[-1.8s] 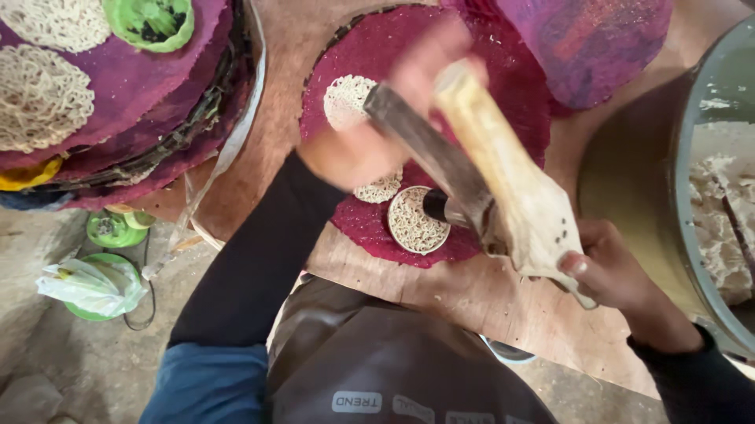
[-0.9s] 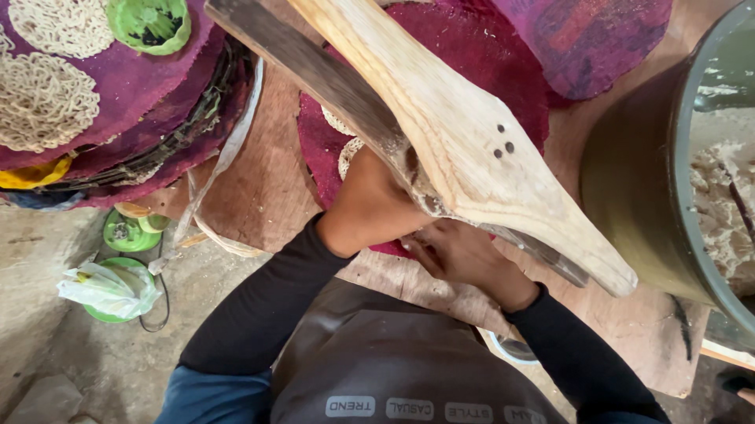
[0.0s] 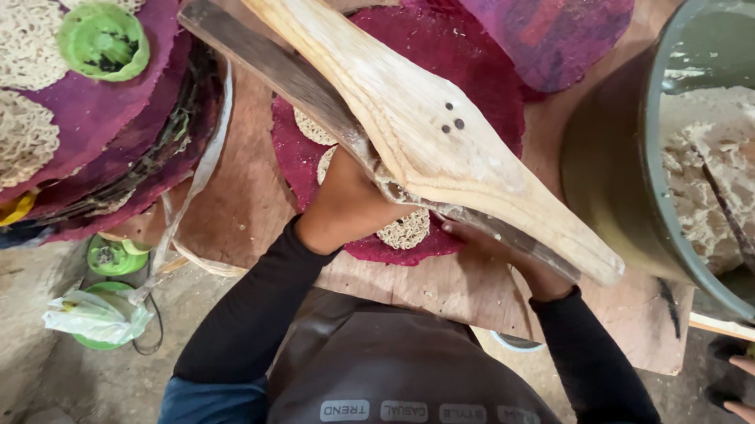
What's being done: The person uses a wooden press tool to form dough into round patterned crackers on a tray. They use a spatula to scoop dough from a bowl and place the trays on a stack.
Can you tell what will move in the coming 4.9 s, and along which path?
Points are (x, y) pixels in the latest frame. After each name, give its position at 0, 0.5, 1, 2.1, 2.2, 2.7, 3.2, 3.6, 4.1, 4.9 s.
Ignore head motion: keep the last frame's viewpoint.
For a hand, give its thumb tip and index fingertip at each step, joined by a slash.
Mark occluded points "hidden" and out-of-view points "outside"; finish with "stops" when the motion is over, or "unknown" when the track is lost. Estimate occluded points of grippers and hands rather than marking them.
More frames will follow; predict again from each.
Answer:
light wooden press plunger: (427, 127) (576, 166) (502, 174) (505, 174) (525, 164) (553, 188) (685, 239) (669, 247) (590, 111) (468, 108)
dark wooden press barrel with handles: (377, 165) (510, 167) (462, 173) (466, 174) (480, 163) (508, 142) (495, 206) (486, 192) (447, 219) (449, 213)
white ring mold: (431, 211) (459, 196) stops
long dark spatula: (729, 218) (729, 218) (729, 218) (729, 218) (729, 218) (729, 218) (729, 218) (729, 218) (729, 218) outside
left hand: (435, 192)/(429, 135) (504, 114)/(526, 82) (411, 21)/(417, 70) (392, 35)/(403, 72) (393, 30)/(434, 53) (542, 200)/(550, 166) (472, 240)/(471, 213) (484, 241)/(497, 207) (515, 202)/(527, 127) (413, 171)/(423, 126)
right hand: (448, 214)/(464, 173) (605, 245)/(549, 232) (543, 201)/(519, 241) (539, 200)/(554, 243) (554, 199)/(557, 224) (686, 96)/(659, 102) (693, 187)/(739, 166) (691, 271)/(730, 239) (565, 198)/(588, 176) (694, 200)/(692, 204)

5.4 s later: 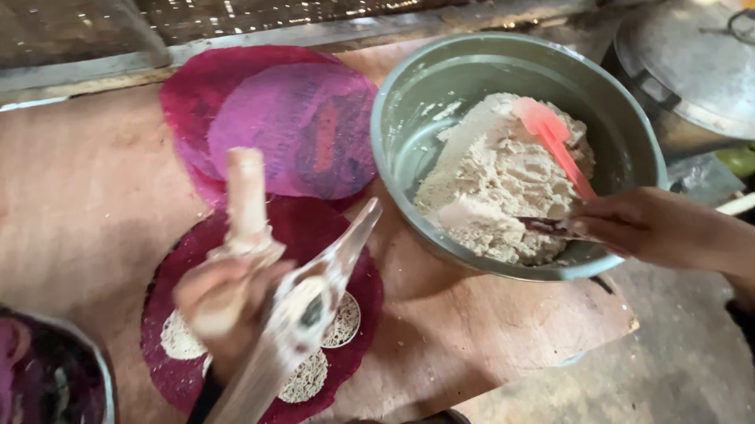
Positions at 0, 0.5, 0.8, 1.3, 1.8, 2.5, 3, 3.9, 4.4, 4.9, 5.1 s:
light wooden press plunger: (245, 253) (245, 211) (237, 218) (225, 221) (221, 214) (210, 212) (231, 209) (177, 208) (289, 380) (460, 250) (444, 266)
dark wooden press barrel with handles: (301, 318) (296, 255) (294, 268) (294, 273) (287, 260) (287, 245) (305, 261) (199, 263) (122, 314) (244, 283) (307, 314)
long dark spatula: (554, 227) (428, 254) (422, 262) (398, 252) (393, 260) (386, 270) (406, 278) (477, 231) (520, 221) stops
left hand: (286, 295)/(252, 279) (280, 230)/(243, 228) (273, 235)/(238, 234) (281, 241)/(250, 242) (266, 232)/(233, 232) (254, 223)/(216, 232) (278, 227)/(248, 232) (160, 240)/(212, 209) (157, 338)/(204, 273) (294, 290)/(274, 266) (343, 323)/(312, 294)
right hand: (573, 237)/(565, 234) (479, 255)/(473, 253) (466, 258)/(462, 260) (437, 252)/(440, 256) (476, 299)/(470, 266) (440, 288)/(452, 269) (404, 287)/(370, 246) (519, 270)/(514, 259) (363, 291)/(307, 333) (501, 265)/(437, 249) (456, 310)/(443, 238)

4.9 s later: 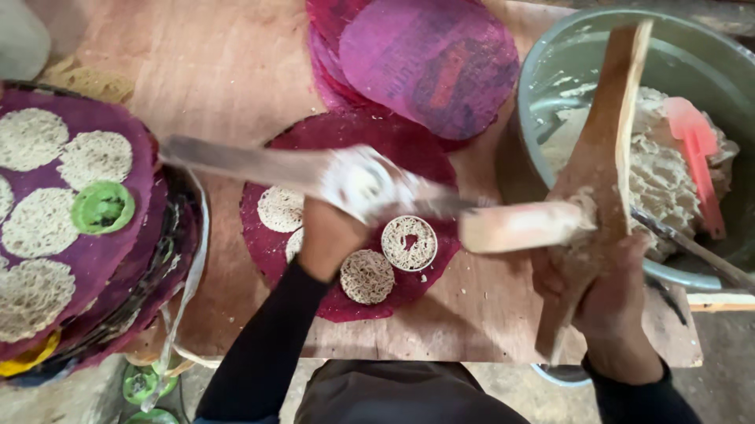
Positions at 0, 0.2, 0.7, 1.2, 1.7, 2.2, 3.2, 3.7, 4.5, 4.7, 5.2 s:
light wooden press plunger: (584, 212) (570, 221) (480, 228) (504, 194) (463, 198) (485, 184) (393, 167) (360, 155) (441, 155) (397, 176) (372, 190)
dark wooden press barrel with handles: (360, 185) (408, 232) (433, 241) (446, 208) (424, 203) (439, 190) (339, 183) (308, 181) (385, 182) (356, 195) (336, 204)
white ring mold: (408, 243) (408, 243) (408, 243) (408, 243) (408, 243) (408, 243) (405, 242) (379, 240) (353, 218) stops
left hand: (407, 205)/(391, 177) (442, 251)/(418, 216) (429, 273)/(420, 257) (314, 59)/(403, 37) (344, 100)/(365, 98) (298, 84)/(382, 56) (394, 204)/(374, 163) (373, 201)/(347, 151) (248, 142)/(279, 123) (210, 109)/(250, 117) (209, 121)/(240, 140)
right hand: (637, 235)/(551, 208) (583, 264)/(569, 195) (504, 281)/(479, 231) (558, 228)/(514, 266) (518, 224)/(495, 258) (526, 220)/(500, 237) (403, 273)/(412, 220) (384, 252)/(394, 236) (481, 215)/(451, 210) (457, 200)/(448, 222) (416, 199)/(429, 235)

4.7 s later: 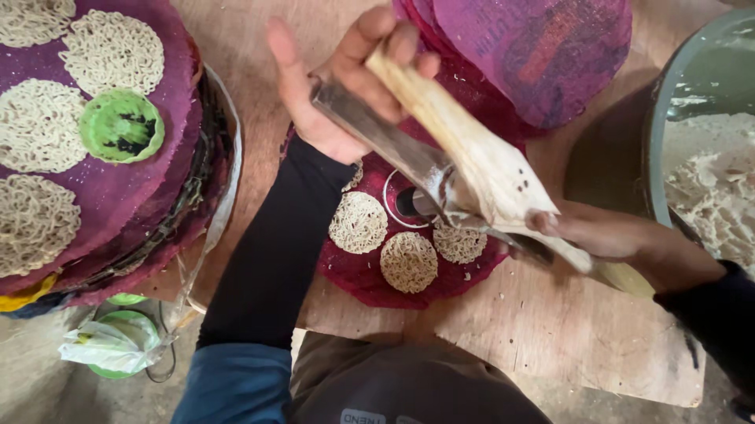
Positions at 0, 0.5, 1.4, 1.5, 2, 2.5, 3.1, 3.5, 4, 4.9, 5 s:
light wooden press plunger: (495, 179) (455, 184) (427, 170) (434, 174) (445, 170) (447, 147) (311, 130) (303, 125) (413, 194) (685, 329) (680, 307)
dark wooden press barrel with handles: (439, 186) (409, 187) (386, 172) (395, 181) (399, 165) (388, 142) (250, 145) (243, 144) (345, 136) (450, 240) (446, 224)
white ring mold: (412, 198) (412, 198) (412, 198) (412, 198) (412, 198) (412, 198) (402, 198) (398, 170) (391, 129) stops
left hand: (312, 39)/(357, 64) (297, 49)/(329, 85) (274, 50)/(297, 81) (284, 55)/(305, 86) (300, 43)/(330, 70) (451, 183)/(452, 143) (357, 168)/(337, 130) (344, 157)/(328, 127) (433, 213)/(444, 169) (451, 295)/(464, 256) (452, 283)/(460, 242)
right hand: (544, 220)/(511, 233) (495, 204)/(487, 241) (464, 198)/(485, 230) (468, 199)/(490, 233) (489, 205)/(497, 213) (495, 192)/(465, 185) (391, 221)/(400, 164) (381, 159)/(397, 87) (616, 119)/(581, 152) (734, 323)/outside outside

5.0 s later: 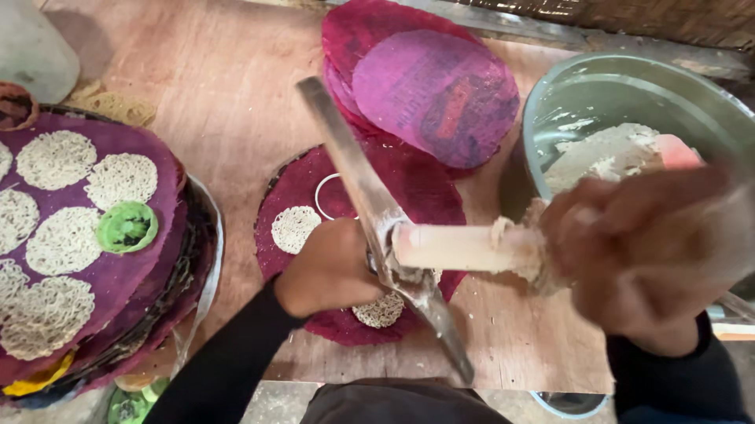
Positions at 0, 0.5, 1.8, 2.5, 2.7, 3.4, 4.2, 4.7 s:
light wooden press plunger: (537, 247) (436, 179) (399, 173) (409, 125) (380, 116) (376, 127) (325, 99) (401, 228)
dark wooden press barrel with handles: (389, 245) (326, 294) (409, 264) (454, 191) (432, 175) (431, 190) (391, 140) (225, 149)
long dark spatula: (734, 304) (734, 304) (661, 274) (603, 236) (602, 221) (597, 234) (580, 223) (640, 231)
left hand: (406, 291)/(405, 257) (407, 260)/(407, 219) (418, 221)/(395, 196) (456, 150)/(425, 142) (434, 158)/(403, 142) (427, 168)/(413, 148) (416, 135)/(372, 104) (343, 120)/(318, 77)
right hand: (606, 218)/(623, 223) (512, 194)/(513, 192) (681, 288)/(663, 274) (561, 246)/(548, 207) (621, 253)/(616, 212) (530, 238)/(504, 192) (604, 273)/(591, 256) (517, 225)/(534, 182)

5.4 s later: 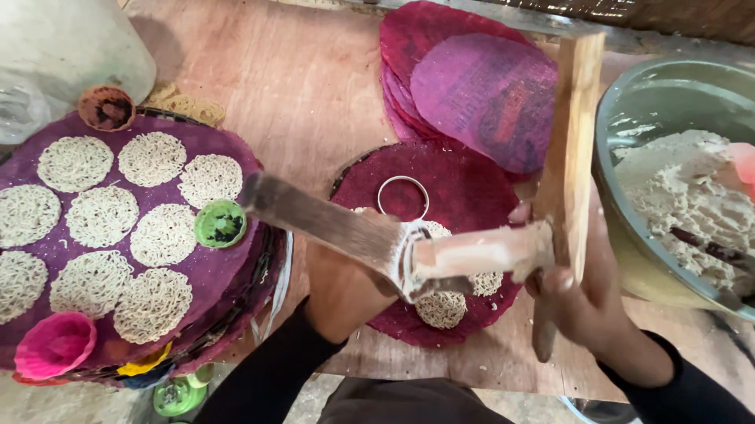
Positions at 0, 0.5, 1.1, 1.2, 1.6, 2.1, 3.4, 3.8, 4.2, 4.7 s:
light wooden press plunger: (554, 236) (486, 259) (630, 285) (630, 277) (595, 222) (562, 157) (390, 296) (412, 288) (376, 295) (385, 298)
dark wooden press barrel with handles: (403, 253) (439, 276) (588, 259) (588, 254) (563, 199) (527, 147) (356, 315) (382, 310) (344, 309) (354, 315)
round tray with maroon mesh liner: (425, 241) (425, 241) (419, 244) (421, 243) (425, 239) (432, 287) (401, 290) stops
left hand: (428, 261)/(407, 240) (453, 300)/(439, 277) (357, 160)/(348, 159) (356, 161)/(349, 162) (330, 200)/(322, 200) (338, 349)/(325, 348) (225, 258)/(251, 284) (258, 258)/(276, 277) (210, 269)/(235, 292) (228, 271)/(253, 294)
right hand: (562, 272)/(562, 193) (498, 335)/(471, 284) (546, 335)/(544, 293) (545, 333)/(543, 290) (543, 288)/(544, 250) (529, 224)/(517, 203) (454, 292)/(452, 319) (475, 283)/(495, 315) (430, 299)/(470, 308) (443, 304)/(466, 313)

